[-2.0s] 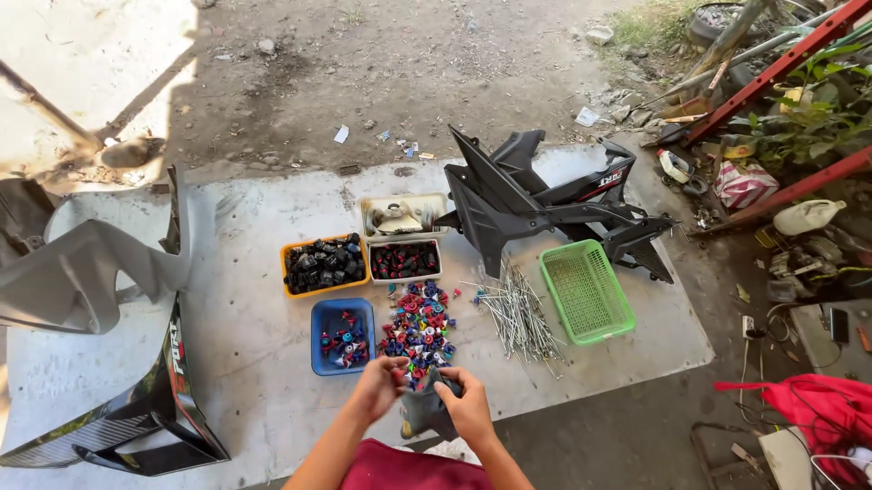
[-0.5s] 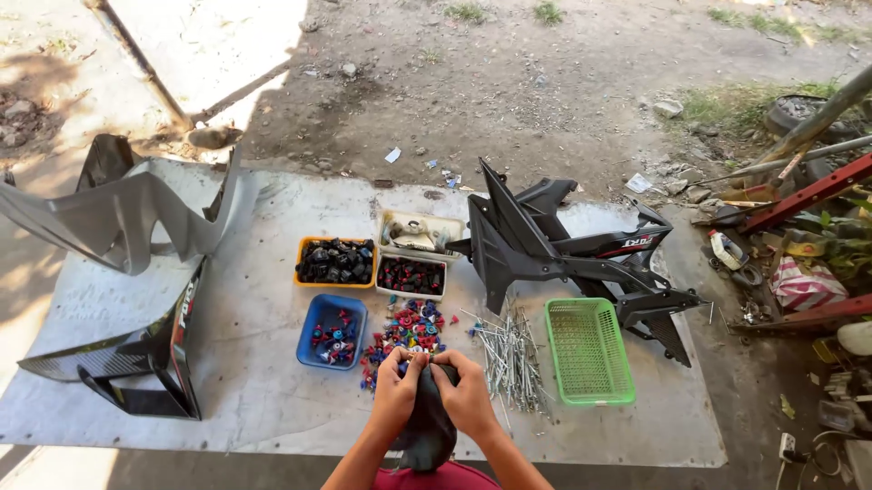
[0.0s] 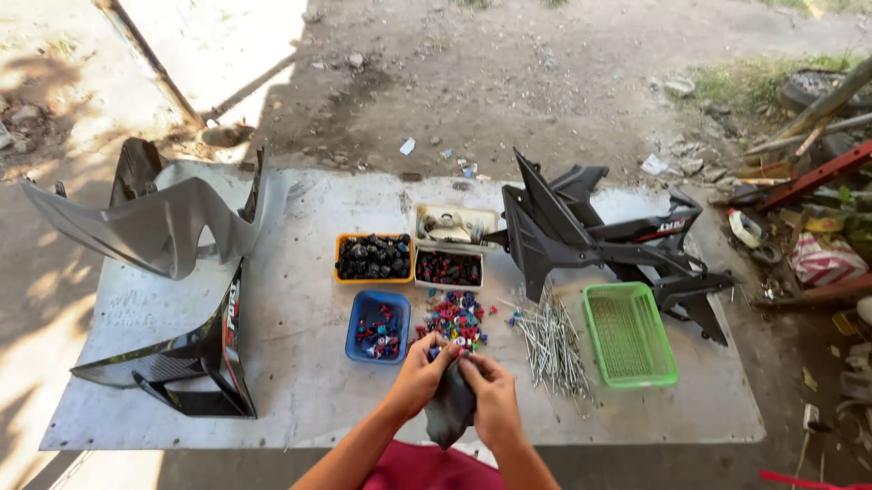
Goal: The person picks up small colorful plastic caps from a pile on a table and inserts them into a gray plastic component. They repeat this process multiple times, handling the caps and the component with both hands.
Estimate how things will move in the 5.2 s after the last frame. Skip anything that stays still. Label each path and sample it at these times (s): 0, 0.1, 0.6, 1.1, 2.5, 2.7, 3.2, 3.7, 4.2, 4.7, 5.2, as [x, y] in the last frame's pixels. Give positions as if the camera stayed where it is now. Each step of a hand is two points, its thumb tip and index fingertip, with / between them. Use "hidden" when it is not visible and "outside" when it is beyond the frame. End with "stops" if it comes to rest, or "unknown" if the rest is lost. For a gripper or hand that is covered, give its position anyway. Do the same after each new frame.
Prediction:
gray cloth rag: [450, 403] [447, 411] [479, 389] [582, 384] [441, 426] [428, 431] [468, 405] [550, 351] [583, 350] [550, 358] [483, 383]
left hand: [456, 348]/[455, 357] [459, 351]/[453, 357] [476, 338]/[479, 354] [562, 354]/[547, 367] [440, 372]/[447, 357] [399, 346]/[398, 352] [401, 339]/[404, 349] [538, 326]/[546, 316] [568, 332]/[577, 317] [527, 318]/[532, 301] [471, 333]/[481, 312]
right hand: [466, 365]/[458, 357] [470, 363]/[460, 358] [500, 357]/[492, 348] [588, 368]/[579, 359] [460, 375]/[453, 382] [464, 376]/[455, 385] [488, 378]/[483, 382] [548, 335]/[544, 332] [578, 331]/[578, 334] [553, 332]/[548, 313] [483, 344]/[479, 361]

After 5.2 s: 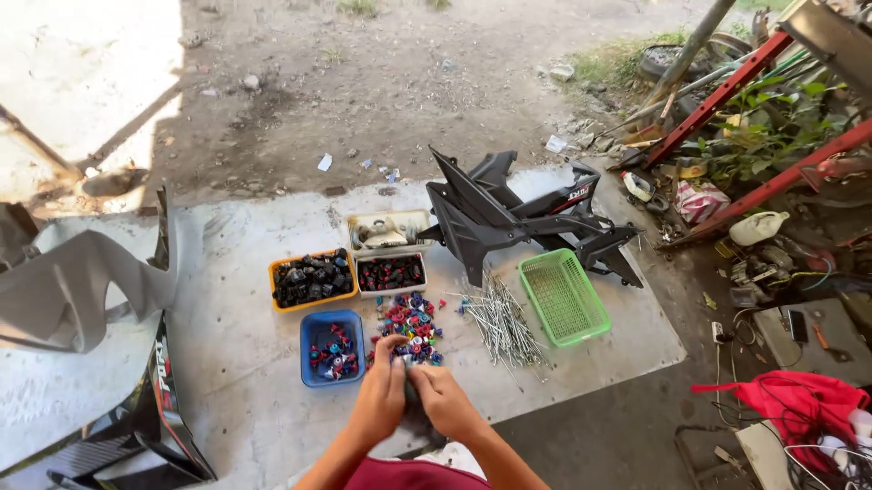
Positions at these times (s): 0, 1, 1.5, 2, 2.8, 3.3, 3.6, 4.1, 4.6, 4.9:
gray cloth rag: [416, 414] [470, 359] [536, 371] [502, 393] [432, 414] [461, 425] [492, 425] [475, 415] [444, 389] [430, 440]
dark blue cap: hidden [426, 315] [457, 332] [485, 347] [339, 372] hidden hidden hidden hidden hidden
left hand: [397, 365]/[404, 340] [436, 323]/[433, 311] [507, 324]/[509, 353] [481, 355]/[484, 353] [350, 369]/[342, 368] [415, 343]/[388, 328] [393, 349]/[380, 337] [360, 334]/[373, 330] [373, 327]/[388, 320] [369, 342]/[377, 349]
right hand: [411, 372]/[410, 391] [485, 332]/[473, 309] [538, 337]/[535, 333] [496, 355]/[482, 355] [437, 390]/[429, 384] [469, 409]/[462, 408] [496, 413]/[487, 411] [477, 402]/[470, 400] [454, 371]/[448, 367] [455, 405]/[449, 399]

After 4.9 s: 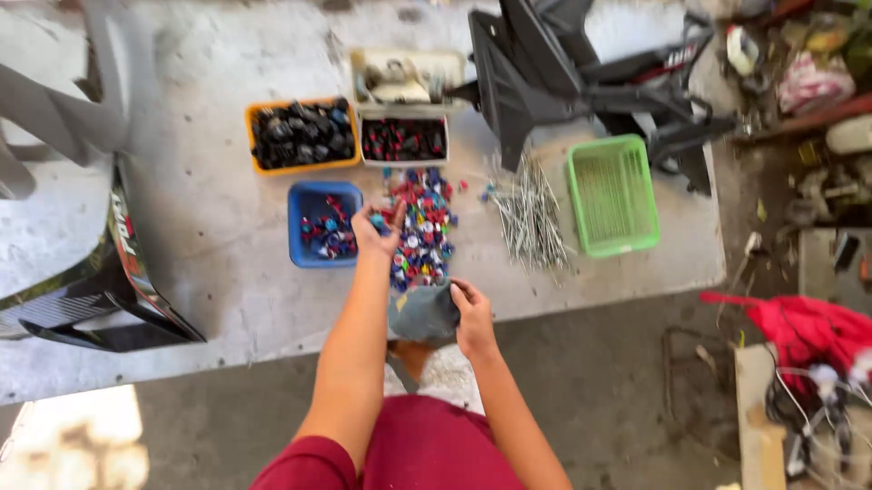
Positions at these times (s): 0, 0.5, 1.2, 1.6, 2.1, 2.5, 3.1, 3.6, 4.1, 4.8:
gray cloth rag: [424, 314] [446, 295] [546, 276] [537, 260] [461, 278] [417, 303] [478, 275] [547, 244] [535, 217] [418, 270]
handful of colorful caps: [381, 220] [396, 232] [481, 257] [478, 248] [433, 241] [415, 243] [450, 239] [497, 247] [451, 252] [388, 259]
left hand: [368, 201]/[377, 211] [392, 208]/[401, 213] [478, 251]/[492, 245] [489, 240]/[491, 258] [433, 232]/[426, 258] [442, 235]/[451, 239] [474, 231]/[469, 228] [510, 223]/[511, 221] [499, 231]/[504, 232] [410, 253]/[412, 262]
right hand: [454, 286]/[449, 279] [467, 274]/[460, 262] [541, 247]/[533, 236] [530, 245]/[522, 240] [464, 271]/[454, 265] [446, 252]/[437, 239] [489, 235]/[476, 231] [544, 230]/[536, 218] [535, 241]/[538, 224] [428, 283]/[420, 241]

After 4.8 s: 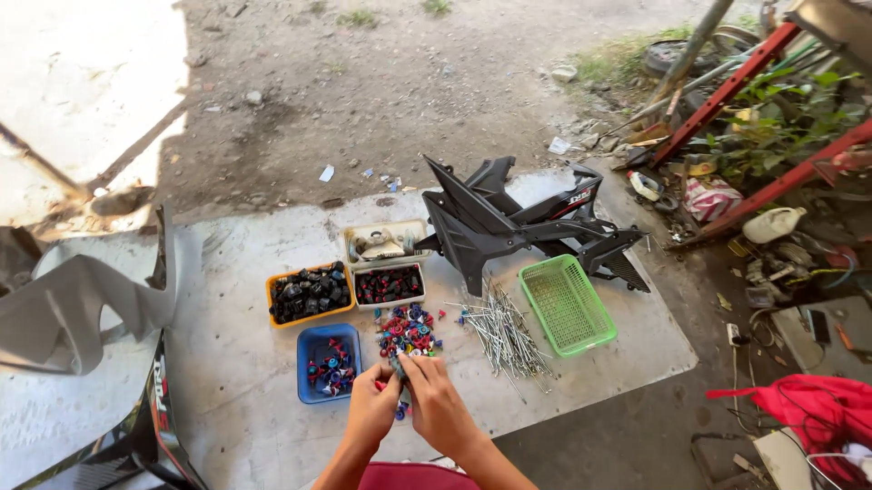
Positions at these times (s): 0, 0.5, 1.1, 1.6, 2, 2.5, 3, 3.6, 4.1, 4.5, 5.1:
gray cloth rag: [401, 381] [412, 395] [445, 431] [486, 405] [461, 391] [433, 419] [419, 369] [484, 364] [500, 383] [487, 391] [416, 409]
handful of colorful caps: [380, 385] [386, 389] [418, 390] [444, 382] [431, 376] [414, 368] [398, 361] [448, 355] [455, 369] hidden hidden
left hand: [398, 378]/[401, 386] [405, 384]/[406, 399] [429, 384]/[429, 390] [454, 370]/[454, 378] [338, 412]/[349, 422] [289, 380]/[297, 386] [394, 341]/[408, 348] [450, 338]/[449, 373] [446, 333]/[449, 371] [451, 356]/[447, 379] [405, 362]/[411, 375]
right hand: [411, 393]/[399, 355] [413, 387]/[422, 393] [441, 394]/[440, 383] [456, 356]/[463, 377] [444, 368]/[452, 376] [428, 400]/[434, 400] [421, 365]/[422, 336] [480, 358]/[472, 350] [484, 353]/[472, 347] [469, 361]/[453, 357] [420, 369]/[407, 361]

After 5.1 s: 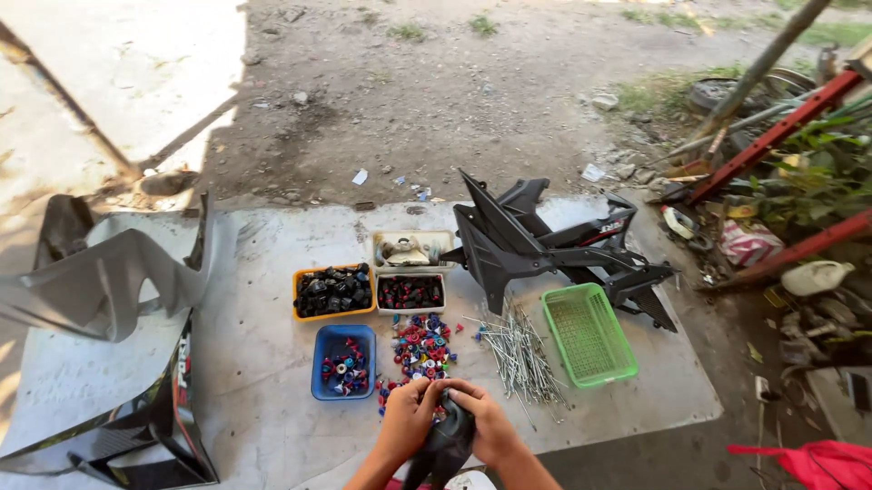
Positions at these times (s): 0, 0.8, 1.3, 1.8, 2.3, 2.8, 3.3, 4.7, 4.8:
gray cloth rag: [444, 436] [490, 398] [536, 385] [564, 391] [484, 394] [414, 445] [452, 424] [447, 395] [436, 377]
left hand: [439, 385]/[442, 400] [495, 354]/[487, 340] [533, 357]/[531, 355] [534, 372]/[532, 370] [457, 370]/[460, 399] [418, 404]/[417, 406] [397, 373]/[391, 383] [440, 380]/[438, 389] [428, 350]/[428, 355]
right hand: [452, 394]/[439, 383] [509, 359]/[504, 362] [530, 343]/[530, 329] [552, 363]/[537, 364] [485, 391]/[494, 388] [444, 402]/[435, 399] [506, 387]/[487, 395] [455, 376]/[440, 361] [445, 351]/[437, 339]

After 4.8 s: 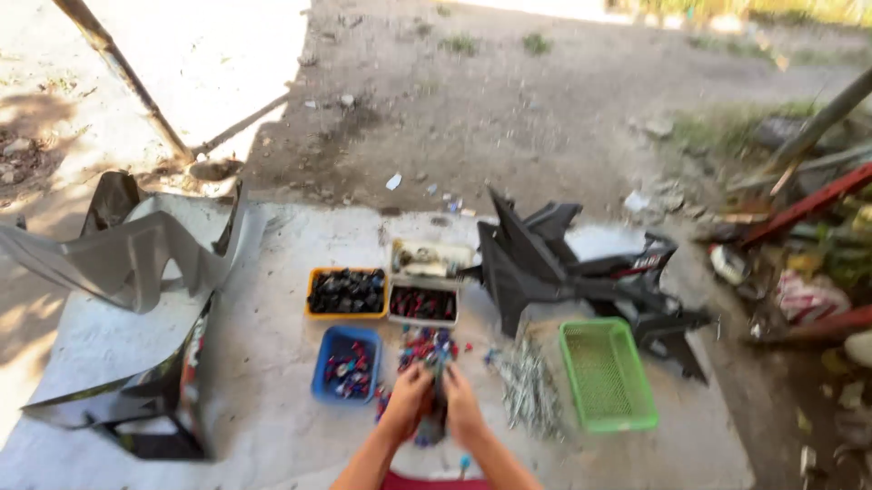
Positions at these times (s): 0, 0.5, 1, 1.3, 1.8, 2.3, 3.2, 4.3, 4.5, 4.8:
gray cloth rag: [433, 403] [406, 440] [447, 410] [489, 417] [520, 457] [459, 457] [415, 438] [462, 407] [499, 429] [521, 453]
left hand: [428, 374]/[428, 380] [410, 380]/[420, 379] [452, 379]/[457, 377] [484, 394]/[483, 397] [509, 430]/[500, 434] [448, 415]/[442, 415] [420, 390]/[419, 407] [452, 407]/[450, 395] [484, 416]/[478, 402] [490, 434]/[492, 429]
right hand: [445, 378]/[439, 363] [402, 407]/[402, 389] [465, 379]/[465, 371] [500, 408]/[494, 388] [524, 440]/[529, 454] [462, 432]/[463, 415] [427, 422]/[427, 410] [464, 398]/[459, 377] [505, 401]/[499, 390] [526, 426]/[514, 421]

